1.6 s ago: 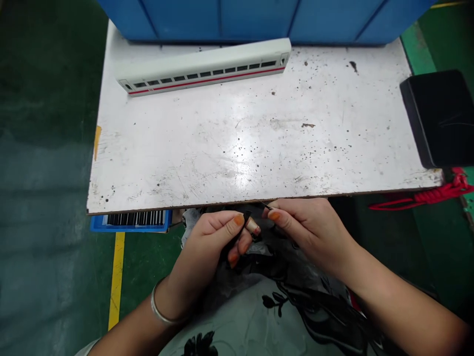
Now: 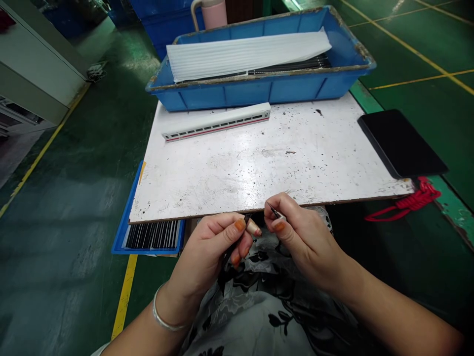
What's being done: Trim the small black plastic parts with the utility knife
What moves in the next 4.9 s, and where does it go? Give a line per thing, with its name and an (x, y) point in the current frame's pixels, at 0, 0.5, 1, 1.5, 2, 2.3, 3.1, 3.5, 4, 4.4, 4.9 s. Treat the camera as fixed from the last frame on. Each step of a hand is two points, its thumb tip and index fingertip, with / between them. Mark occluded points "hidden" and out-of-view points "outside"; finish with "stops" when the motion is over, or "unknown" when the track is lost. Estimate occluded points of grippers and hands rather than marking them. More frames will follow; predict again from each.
long thin black plastic strip: (227, 253) (216, 239) (192, 238) (122, 186) (96, 177) (97, 175) (145, 185) (224, 142) (257, 131) (243, 122) (247, 111)
utility knife: (280, 217) (278, 216) (281, 221) (282, 224) (285, 226) (284, 226) (281, 169) (309, 150) stops
left hand: (248, 218)/(260, 234) (245, 223)/(250, 215) (246, 209)/(247, 209) (228, 140)/(223, 152) (229, 128)/(225, 137) (231, 129)/(226, 137) (233, 146)/(238, 146) (195, 67)/(200, 58) (197, 71)/(205, 68) (182, 132)/(169, 105) (177, 123)/(181, 116)
right hand: (268, 218)/(268, 222) (267, 218)/(268, 227) (262, 224)/(269, 230) (262, 222)/(271, 233) (262, 223)/(271, 233) (261, 224)/(272, 234) (270, 174)/(279, 170) (260, 134)/(255, 137) (232, 104)/(227, 128) (223, 101)/(221, 123) (221, 113)/(230, 126)

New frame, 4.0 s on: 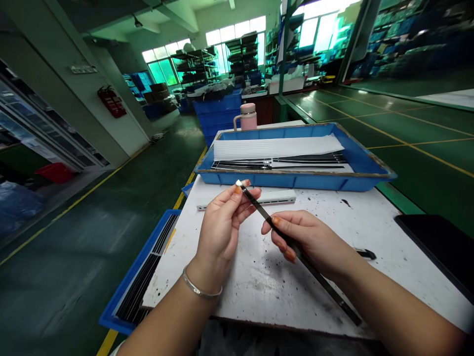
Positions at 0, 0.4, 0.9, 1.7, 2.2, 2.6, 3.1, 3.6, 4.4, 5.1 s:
white model train carriage shell with red stripe: (252, 198) (247, 195) (250, 208) (248, 222) (251, 222) (253, 223) (252, 222) (256, 218) (263, 203) (253, 206)
long thin black plastic strip: (296, 249) (278, 228) (281, 215) (266, 224) (268, 225) (268, 227) (264, 228) (254, 217) (267, 205) (267, 204)
left hand: (244, 189)/(250, 185) (216, 209)/(210, 185) (219, 215)/(221, 203) (224, 244)/(222, 220) (223, 246)/(224, 221) (226, 248)/(225, 222) (223, 234)/(226, 222) (209, 224)/(211, 213) (217, 222)/(211, 210) unknown
right hand: (271, 217)/(264, 233) (261, 207)/(256, 220) (258, 213)/(263, 221) (245, 226)/(255, 229) (248, 226)/(257, 227) (248, 226)/(257, 228) (248, 229)/(259, 230) (267, 207)/(272, 200) (259, 219)/(259, 198) (330, 175)/(316, 175)

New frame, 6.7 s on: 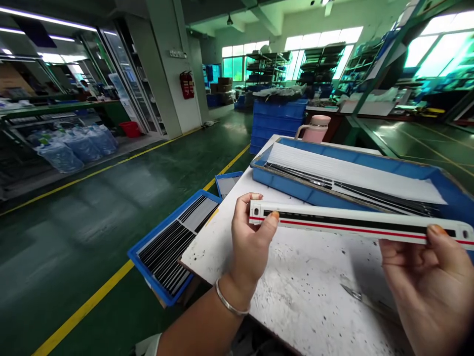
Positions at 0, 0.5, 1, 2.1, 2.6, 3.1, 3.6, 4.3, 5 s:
white model train carriage shell with red stripe: (354, 222) (348, 220) (344, 218) (341, 218) (355, 221) (331, 215) (350, 221) (354, 226) (373, 230)
long thin black plastic strip: (354, 223) (348, 223) (344, 219) (341, 220) (355, 223) (330, 218) (351, 223) (355, 228) (371, 233)
left hand: (273, 211)/(261, 199) (279, 209)/(268, 198) (276, 205)/(268, 200) (270, 205)/(263, 197) (263, 203)/(258, 192) (267, 201)/(264, 188) (278, 204)/(272, 184) (283, 209)/(277, 195) (343, 228)/(336, 223)

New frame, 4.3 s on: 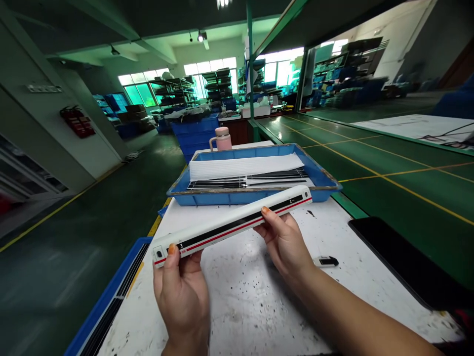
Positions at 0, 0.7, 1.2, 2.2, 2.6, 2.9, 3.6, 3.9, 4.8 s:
white model train carriage shell with red stripe: (234, 224) (247, 220) (242, 221) (237, 222) (240, 222) (240, 221) (218, 229) (235, 222) (235, 220)
long thin black plastic strip: (236, 225) (247, 223) (243, 223) (238, 224) (240, 223) (241, 223) (219, 230) (237, 223) (236, 222)
left hand: (173, 243)/(169, 229) (227, 230)/(226, 227) (187, 237)/(192, 224) (174, 244)/(187, 227) (174, 244)/(190, 226) (173, 245)/(185, 227) (164, 244)/(174, 222) unknown
right hand: (264, 207)/(264, 205) (256, 216)/(262, 210) (262, 211)/(269, 212) (262, 210)/(267, 206) (263, 209)/(266, 204) (263, 208)/(267, 205) (280, 196)/(278, 196) (290, 195)/(285, 194) (285, 197)/(281, 192)

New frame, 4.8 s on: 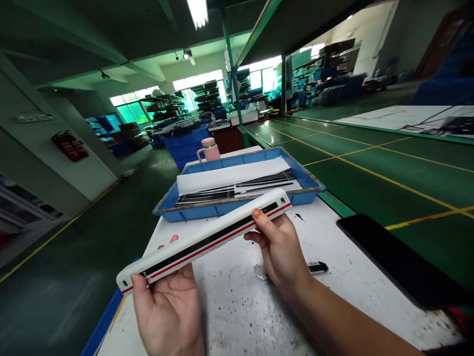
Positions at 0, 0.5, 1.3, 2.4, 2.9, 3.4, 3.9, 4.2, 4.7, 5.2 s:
white model train carriage shell with red stripe: (209, 238) (216, 240) (197, 246) (193, 246) (237, 223) (261, 207) (265, 205) (265, 205) (265, 205) (230, 223)
long thin black plastic strip: (210, 240) (208, 246) (204, 247) (200, 248) (211, 240) (206, 243) (208, 242) (208, 242) (209, 242) (196, 249)
left hand: (132, 271)/(147, 246) (131, 278)/(154, 247) (136, 272)/(147, 244) (130, 274)/(137, 248) (127, 281)/(147, 251) (128, 284)/(144, 258) (129, 283)/(146, 254) (126, 284)/(144, 252) (125, 284)/(145, 252) (108, 289)/(133, 258)
right hand: (255, 209)/(254, 204) (238, 224)/(238, 218) (242, 223)/(238, 220) (268, 207)/(254, 207) (263, 206)/(253, 206) (253, 209)/(245, 207) (256, 211)/(248, 205) (256, 210)/(248, 203) (254, 210)/(244, 206) (254, 204)/(256, 197)

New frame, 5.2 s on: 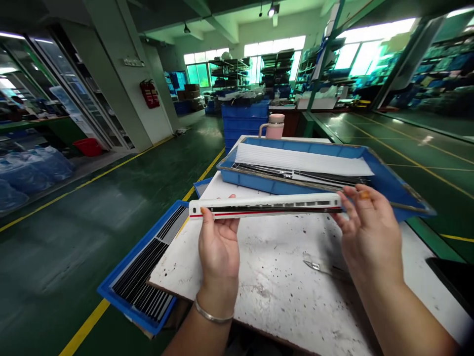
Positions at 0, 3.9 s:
white model train carriage shell with red stripe: (273, 205) (303, 261)

